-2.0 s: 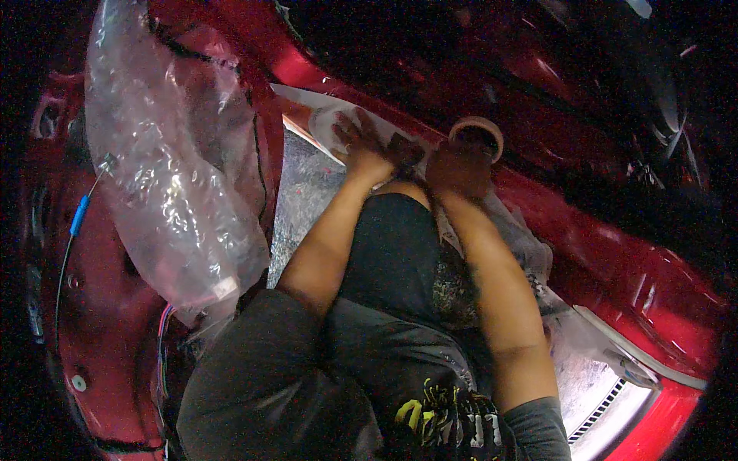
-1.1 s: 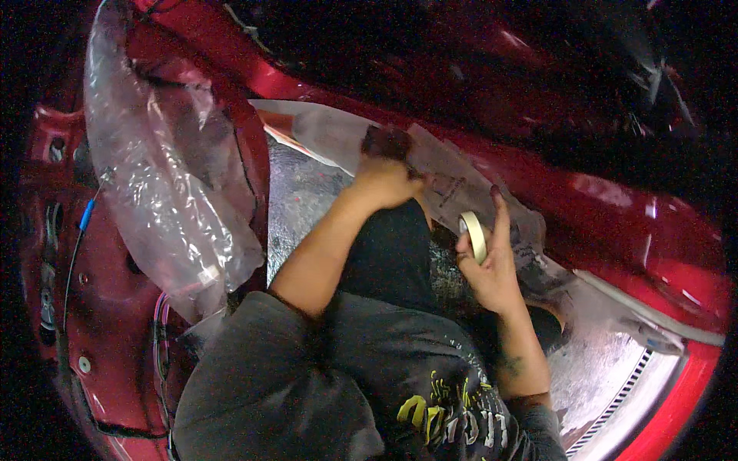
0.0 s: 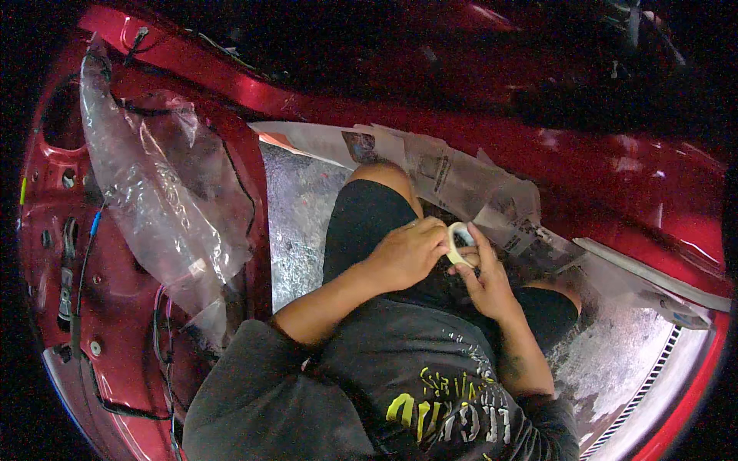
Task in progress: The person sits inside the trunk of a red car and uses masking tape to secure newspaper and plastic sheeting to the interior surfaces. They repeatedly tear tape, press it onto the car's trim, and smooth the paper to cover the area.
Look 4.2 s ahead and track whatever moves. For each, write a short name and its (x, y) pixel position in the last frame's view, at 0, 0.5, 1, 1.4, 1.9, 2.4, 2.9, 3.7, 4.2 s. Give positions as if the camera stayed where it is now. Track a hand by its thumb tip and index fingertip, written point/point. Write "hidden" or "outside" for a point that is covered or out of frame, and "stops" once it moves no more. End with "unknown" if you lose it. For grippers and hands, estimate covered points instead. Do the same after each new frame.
masking tape roll: (461, 244) (473, 252) (478, 234) (525, 175) (494, 177) (484, 192) (480, 199) (464, 206) (446, 207)
newspaper sheet with photo and orange patch: (334, 143) (334, 143) (334, 143) (334, 143) (355, 165) (354, 171) (353, 172) (324, 161) (342, 160)
strip of masking tape: hidden (451, 253) (437, 265) (447, 184) (431, 195) (425, 211) (424, 220) (410, 232) (393, 237)
left hand: (449, 254)/(446, 244) (440, 253)/(430, 253) (412, 253)/(407, 247) (307, 146)/(315, 147) (323, 140)/(325, 138) (295, 140)/(316, 142) (302, 145)/(311, 155) (275, 142)/(278, 144) (269, 129)/(266, 130)
right hand: (458, 270)/(471, 224) (469, 251)/(477, 225) (461, 263)/(468, 235) (461, 204)/(468, 202) (447, 205)/(454, 203) (440, 220)/(445, 219) (439, 226)/(444, 224) (424, 238)/(431, 235) (407, 244)/(414, 239)

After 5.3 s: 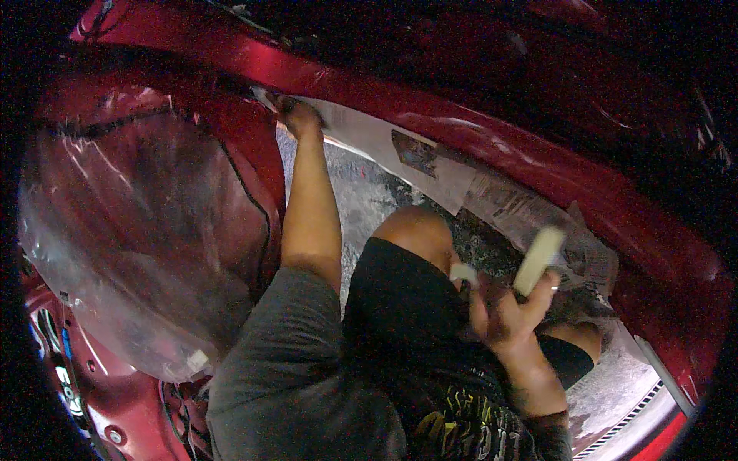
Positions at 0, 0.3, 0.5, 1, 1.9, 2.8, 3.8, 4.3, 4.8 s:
masking tape roll: (539, 260) (536, 117) (555, 102) (542, 93) (521, 63) (478, 134) (598, 127) (456, 126) (471, 140)
newspaper sheet with photo and orange patch: (378, 141) (382, 137) (387, 138) (382, 140) (387, 147) (389, 142) (399, 138) (392, 133) (394, 132)
strip of masking tape: (462, 272) (448, 108) (479, 91) (468, 90) (432, 43) (405, 119) (695, 168) (383, 154) (409, 159)
left hand: (290, 97)/(276, 90) (286, 96)/(285, 95) (291, 93)/(287, 97) (300, 89)/(291, 84) (312, 77)/(286, 83) (317, 72)/(291, 82) (342, 67)/(298, 82) (340, 69)/(290, 85) (334, 71)/(294, 90)
right hand: (478, 277)/(485, 270) (461, 162)/(470, 118) (479, 139)/(492, 89) (484, 133)/(483, 86) (460, 107)/(443, 59) (460, 163)/(422, 123) (549, 137)/(642, 123) (433, 178)/(395, 152) (454, 181)/(419, 152)

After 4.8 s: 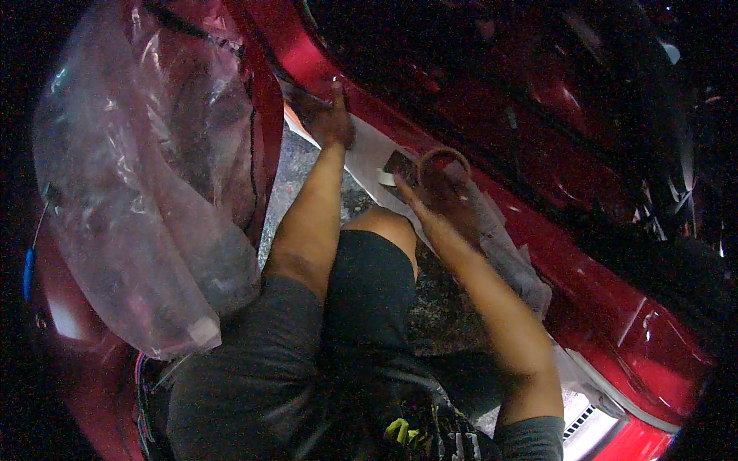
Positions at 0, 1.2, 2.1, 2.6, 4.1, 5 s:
masking tape roll: (444, 173) (398, 185) (370, 171) (381, 169) (468, 273) (453, 284)
newspaper sheet with photo and orange patch: (374, 152) (365, 152) (367, 169) (363, 155) (345, 132) (345, 132)
left hand: (338, 82)/(292, 89) (350, 116)/(320, 87) (349, 113)/(327, 105) (347, 101)/(314, 96) (451, 297)/(468, 260) (443, 273)/(442, 263)
right hand: (420, 205)/(398, 173) (391, 150)/(387, 121) (353, 139)/(354, 110) (365, 125)/(368, 107) (452, 296)/(501, 244) (441, 306)/(459, 251)

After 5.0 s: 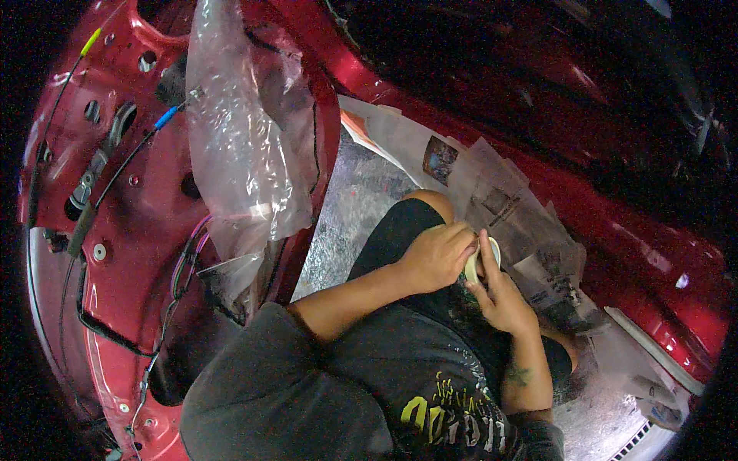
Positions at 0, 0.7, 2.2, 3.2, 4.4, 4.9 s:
masking tape roll: (482, 260) (584, 143) (431, 116) (429, 117) (432, 120) (480, 278)
strip of masking tape: hidden (405, 167) (351, 122) hidden hidden hidden
left hand: (472, 250)/(472, 241) (388, 162)/(381, 156) (361, 120)/(358, 115) (350, 105)/(347, 97) (374, 104)/(353, 102) (433, 186)/(429, 171)
right hand: (471, 283)/(486, 229) (508, 127)/(521, 102) (399, 147)/(400, 116) (397, 143)/(397, 110) (398, 147)/(394, 111) (469, 288)/(501, 246)

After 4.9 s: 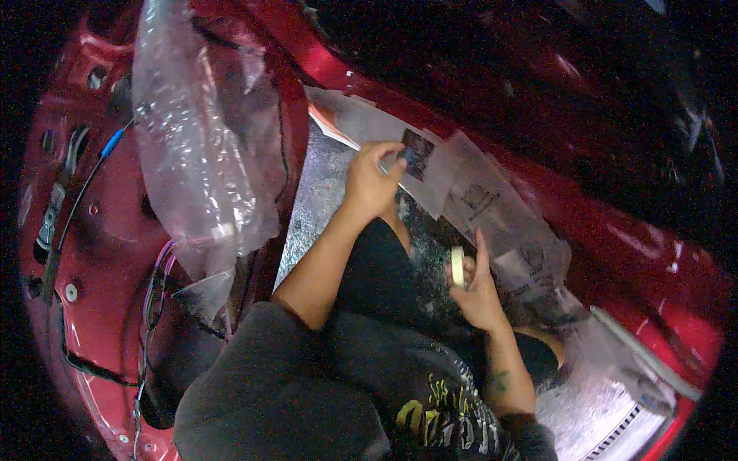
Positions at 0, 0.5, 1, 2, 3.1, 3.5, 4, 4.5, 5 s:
masking tape roll: (459, 266) (463, 259) (457, 272) (440, 281) (451, 218) (455, 213) (458, 202) (429, 243) (445, 253)
strip of masking tape: hidden hidden hidden (439, 265) (439, 179) (435, 171) (439, 167) hidden hidden
left hand: (404, 170)/(399, 154) (447, 277)/(455, 249) (440, 279)/(446, 254) (427, 260)/(415, 257) (442, 171)/(443, 158) (439, 162)/(435, 131) (444, 158)/(436, 138) (455, 151)/(448, 133) (491, 224)/(497, 166)
right hand: (448, 278)/(480, 232) (448, 281)/(490, 231) (449, 291)/(471, 238) (459, 257)/(465, 252) (434, 185)/(430, 187) (438, 181)/(438, 187) (434, 180)/(435, 183) (430, 220)/(436, 214) (423, 249)/(436, 236)

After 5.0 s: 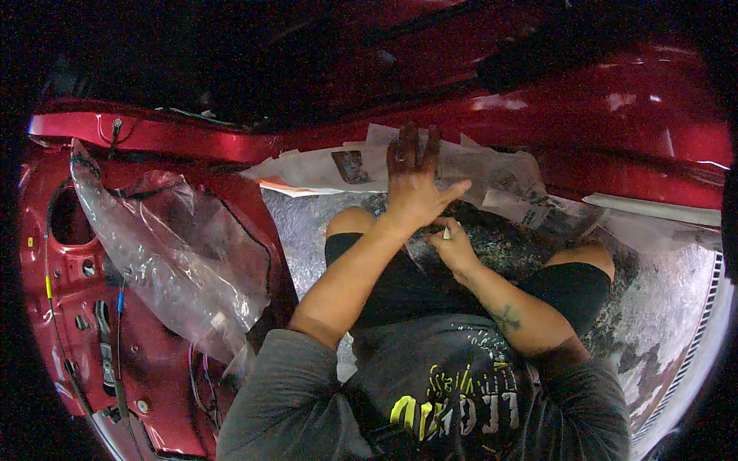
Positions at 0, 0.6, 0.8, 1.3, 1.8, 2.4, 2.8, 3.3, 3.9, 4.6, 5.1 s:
masking tape roll: (447, 230) (442, 235) (438, 212) (437, 227) (437, 229) (449, 228) (438, 247) (454, 232) (455, 232) (450, 239) (484, 336)
strip of masking tape: hidden hidden hidden hidden hidden (430, 230) (309, 153) (327, 145) (327, 145) hidden hidden
left hand: (460, 181)/(430, 131) (361, 170)/(344, 152) (388, 215)/(380, 203) (433, 240)/(431, 219) (425, 229)/(422, 218) (417, 230)/(404, 233) (312, 152)/(306, 145) (332, 144)/(321, 142) (309, 145)/(282, 149) (381, 170)/(338, 147) (390, 181)/(375, 177)
right hand: (424, 239)/(432, 221) (437, 247)/(449, 208) (435, 236)/(440, 209) (436, 246)/(426, 225) (437, 247)/(432, 233) (444, 218)/(448, 208) (431, 234)/(437, 222) (445, 230)/(453, 211) (447, 232)/(455, 213) (444, 243)/(450, 219) (480, 347)/(477, 319)

